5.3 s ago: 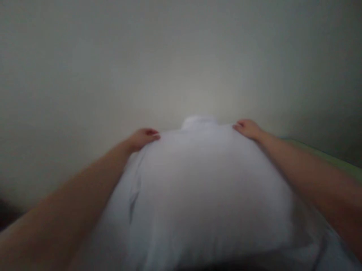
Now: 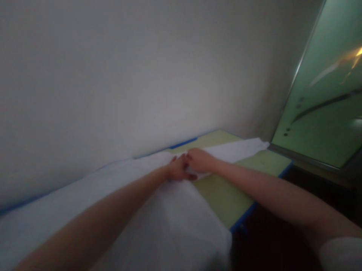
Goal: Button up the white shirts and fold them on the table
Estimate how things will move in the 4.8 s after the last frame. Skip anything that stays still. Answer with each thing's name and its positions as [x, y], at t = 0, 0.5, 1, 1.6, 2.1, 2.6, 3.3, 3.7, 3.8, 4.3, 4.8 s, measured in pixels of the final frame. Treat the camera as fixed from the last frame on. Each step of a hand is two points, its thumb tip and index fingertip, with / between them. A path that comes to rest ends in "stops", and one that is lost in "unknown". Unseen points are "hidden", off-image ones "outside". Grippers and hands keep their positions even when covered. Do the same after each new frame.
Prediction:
white long-sleeved shirt: [156, 215] [151, 219] [127, 244] outside [127, 270] outside [91, 238] outside [154, 259] [142, 231] [139, 238]
left hand: [195, 180]/[195, 158] [186, 167]/[188, 160] [80, 217]/[86, 196] outside [125, 187]/[124, 188] [85, 177]/[89, 179] outside outside unknown
right hand: [187, 160]/[188, 157] [241, 152]/[243, 145] [232, 164]/[233, 160] [212, 241]/[212, 222] [224, 250]/[221, 245] outside [223, 115]/[224, 122] [203, 158]/[207, 157] [204, 164]/[207, 162] [189, 128]/[194, 127] [196, 144]/[199, 144]

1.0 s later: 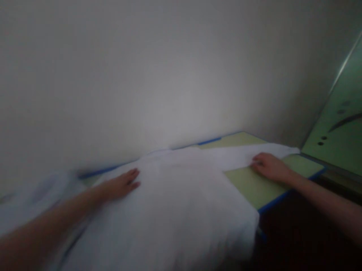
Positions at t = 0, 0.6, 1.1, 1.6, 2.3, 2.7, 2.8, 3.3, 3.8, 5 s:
white long-sleeved shirt: [170, 207] [161, 229] [176, 219] [164, 232] [156, 192] [173, 232] [186, 225] [176, 203] [175, 207] [176, 202]
left hand: [138, 183]/[139, 171] [99, 236]/[98, 227] [167, 167]/[165, 168] [145, 155]/[145, 157] [33, 155]/[56, 147] [71, 229]/[79, 227] unknown
right hand: [255, 160]/[256, 158] [239, 212]/[237, 201] [251, 213]/[246, 213] outside [251, 115]/[251, 122] [228, 152]/[232, 152] [229, 157]/[231, 157] [217, 126]/[221, 126] [220, 142]/[221, 142] [224, 135]/[226, 134]

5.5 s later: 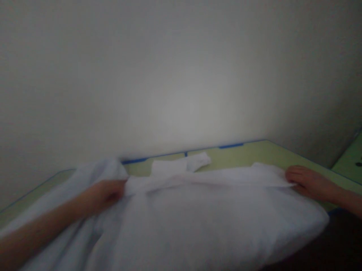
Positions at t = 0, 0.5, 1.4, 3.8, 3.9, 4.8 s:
white long-sleeved shirt: [204, 218] [201, 214] [205, 212] [201, 211] [202, 212] [191, 215]
left hand: [122, 197]/[116, 199] [143, 168]/[141, 169] [136, 178]/[133, 176] unknown

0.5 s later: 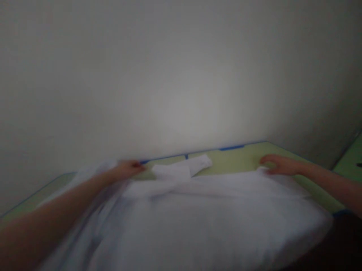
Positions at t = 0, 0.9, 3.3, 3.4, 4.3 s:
white long-sleeved shirt: [204, 218] [207, 215] [203, 215] [205, 216] [193, 218]
left hand: [145, 172]/[143, 173] [138, 181]/[134, 180] unknown
right hand: [270, 173]/[263, 166] [271, 165]/[263, 165] [262, 162]/[262, 163] [264, 156]/[264, 158] [224, 155]/[224, 155]

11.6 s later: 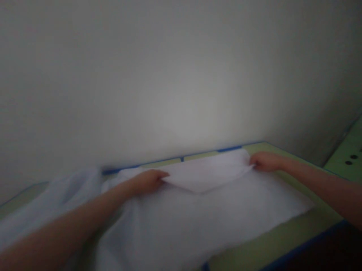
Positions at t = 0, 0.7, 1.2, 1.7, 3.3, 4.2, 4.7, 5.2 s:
white long-sleeved shirt: [201, 207] [201, 207] [203, 207] [206, 206] [206, 207] [193, 211] [194, 206] [192, 219]
left hand: [163, 182]/[172, 178] [163, 184]/[171, 175] [162, 184]/[176, 172] [177, 162]/[180, 163] [172, 176]/[174, 169] [118, 200]/[102, 207] [119, 208]/[119, 211] unknown
right hand: [256, 167]/[253, 168] [254, 163]/[248, 164] [256, 172]/[242, 163] [246, 148]/[242, 150] [235, 155]/[235, 157] [219, 173]/[215, 165] [221, 263]/[195, 235] [256, 258]/[227, 221]

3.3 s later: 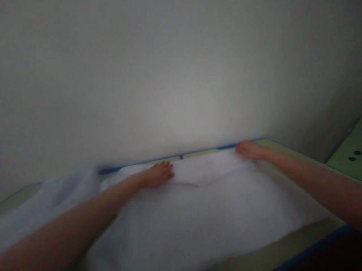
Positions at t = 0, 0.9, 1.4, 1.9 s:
white long-sleeved shirt: [206, 207] [194, 213] [195, 209] [193, 223]
left hand: [171, 176]/[173, 168] [114, 202]/[97, 209] [114, 211]/[114, 215] unknown
right hand: [237, 153]/[237, 155] [220, 172]/[216, 164] outside/[196, 242] [262, 267]/[231, 226]

